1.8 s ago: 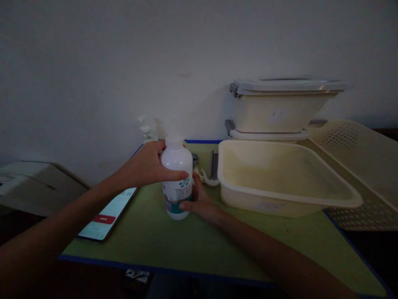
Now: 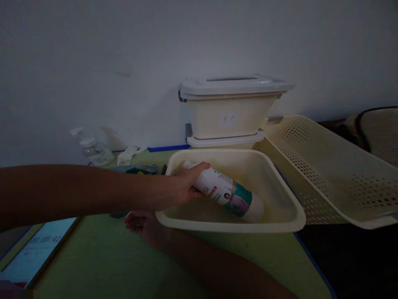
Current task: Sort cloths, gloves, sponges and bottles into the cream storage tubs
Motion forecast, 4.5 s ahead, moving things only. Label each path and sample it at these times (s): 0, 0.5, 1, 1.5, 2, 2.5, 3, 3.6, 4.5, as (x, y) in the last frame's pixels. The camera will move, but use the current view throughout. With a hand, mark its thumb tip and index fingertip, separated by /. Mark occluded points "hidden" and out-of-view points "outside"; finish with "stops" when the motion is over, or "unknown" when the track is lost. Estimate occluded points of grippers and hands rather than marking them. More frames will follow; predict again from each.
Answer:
white bottle with teal label: (225, 191) (227, 197) (229, 205) (236, 212) (234, 205) (230, 202) (226, 200) stops
yellow sponge with green pad: hidden hidden hidden hidden hidden (139, 172) (139, 172) (139, 172) (132, 178)

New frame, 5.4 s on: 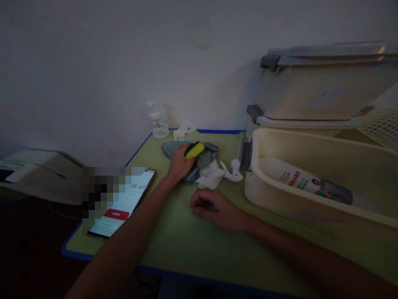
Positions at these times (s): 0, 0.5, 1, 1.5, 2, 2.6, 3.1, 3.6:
yellow sponge with green pad: (194, 150) (192, 145) (200, 161) (202, 173) (204, 169) (212, 165) (219, 163) (236, 131)
left hand: (195, 154)/(194, 143) (191, 139)/(190, 150) (205, 153)/(202, 157) (205, 173)/(211, 166) (210, 177)/(209, 162) (220, 158)/(213, 162) (223, 164)/(216, 163) (239, 139)/(235, 126)
right hand: (194, 210)/(195, 211) (193, 212)/(194, 214) (202, 184)/(202, 181) (208, 180)/(207, 195) (212, 173)/(209, 188) (207, 185)/(202, 205) (194, 218)/(196, 221) (192, 218)/(193, 220)

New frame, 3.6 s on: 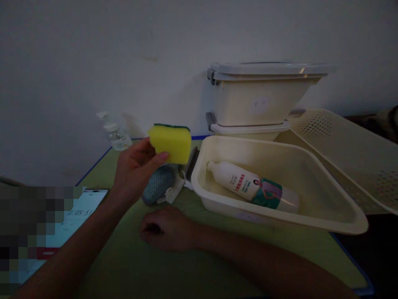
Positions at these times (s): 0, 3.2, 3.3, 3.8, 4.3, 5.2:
yellow sponge with green pad: (171, 144) (271, 174) stops
gray-blue cloth: (159, 181) (159, 181) (159, 181) (159, 181) (126, 175) (117, 180)
left hand: (172, 152)/(169, 139) (139, 194)/(153, 181) (141, 188)/(152, 183) (153, 175)/(151, 169) (158, 178)/(163, 177) (151, 175)/(156, 177)
right hand: (142, 238)/(144, 239) (142, 232)/(145, 233) (143, 230)/(145, 233) (142, 229)/(145, 233) (141, 229)/(143, 234) (162, 208)/(158, 200)

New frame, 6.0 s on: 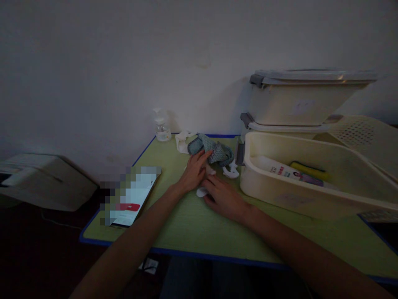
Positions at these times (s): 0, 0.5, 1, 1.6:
gray-blue cloth: (210, 149) (207, 147) (195, 140) (192, 143)
left hand: (202, 169)/(209, 150) (199, 165)/(208, 149) (187, 155)/(187, 140) (179, 147)/(177, 141)
right hand: (205, 195)/(201, 189) (204, 187)/(200, 184) unknown

